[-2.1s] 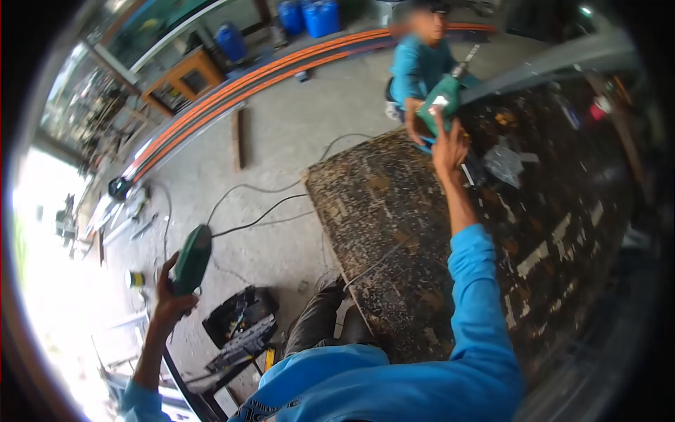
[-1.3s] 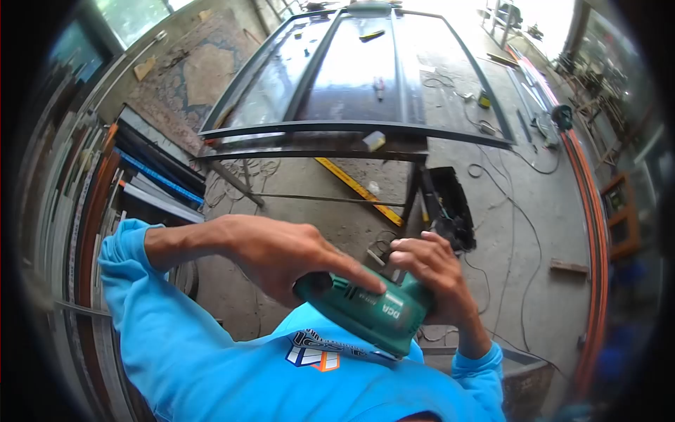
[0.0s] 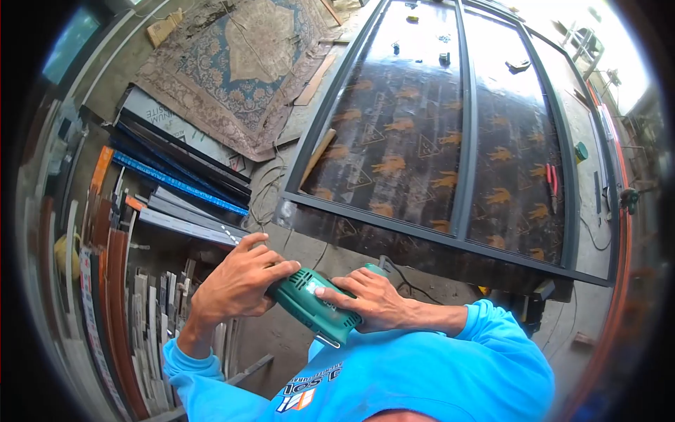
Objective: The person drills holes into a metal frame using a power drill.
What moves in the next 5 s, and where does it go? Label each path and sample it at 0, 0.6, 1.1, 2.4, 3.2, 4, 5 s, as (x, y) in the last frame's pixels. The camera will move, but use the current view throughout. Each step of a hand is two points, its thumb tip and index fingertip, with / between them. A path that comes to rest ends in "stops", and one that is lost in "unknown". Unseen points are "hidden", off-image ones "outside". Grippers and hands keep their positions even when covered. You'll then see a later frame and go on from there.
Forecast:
green corded power drill: (313, 302) (255, 194) (250, 158) (411, 82) (429, 87) (430, 89) (435, 83)
left hand: (267, 292)/(299, 267) (247, 182)/(267, 170) (248, 151)/(265, 146) (361, 30)/(361, 31) (468, 88)/(480, 87) stops
right hand: (345, 316)/(314, 292) (258, 224)/(262, 184) (250, 183)/(262, 148) (396, 95)/(412, 75) (409, 96)/(429, 78) (410, 98)/(429, 78) (420, 92)/(436, 75)

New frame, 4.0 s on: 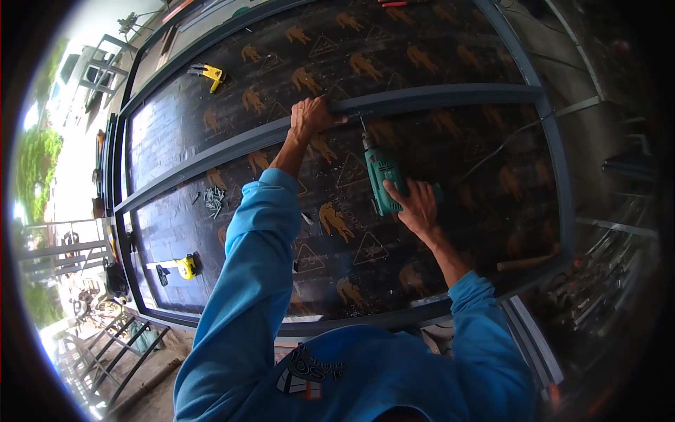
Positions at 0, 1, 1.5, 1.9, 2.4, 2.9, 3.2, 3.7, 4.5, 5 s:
green corded power drill: (384, 179) (377, 172) (375, 165) (378, 172) (381, 181) (379, 179) (381, 178) (380, 179) (376, 171) (374, 171)
right hand: (399, 205)/(385, 182) (395, 192)/(377, 172) (395, 184)/(375, 162) (398, 191)/(377, 171) (399, 206)/(384, 182) (397, 204)/(382, 181) (398, 203)/(383, 181) (396, 205)/(384, 180) (393, 192)/(377, 170) (393, 191)/(374, 169)

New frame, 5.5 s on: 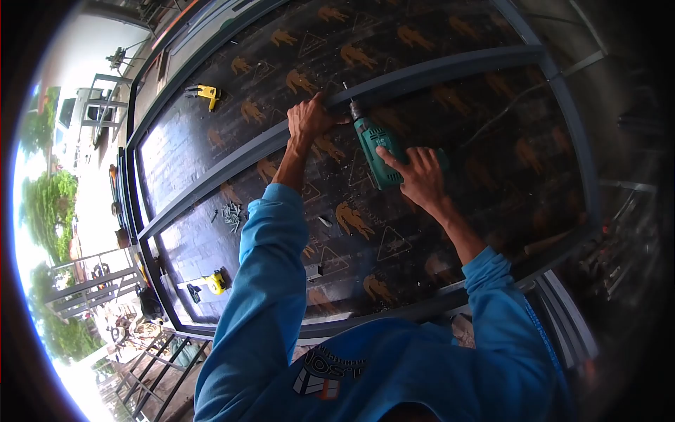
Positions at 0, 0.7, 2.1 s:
green corded power drill: (380, 152) (382, 156) (203, 255)
left hand: (351, 121)/(323, 96) (348, 122)/(323, 96) (184, 219)/(177, 208)
right hand: (405, 174)/(378, 150) (406, 181)/(381, 155) (226, 267)/(194, 259)

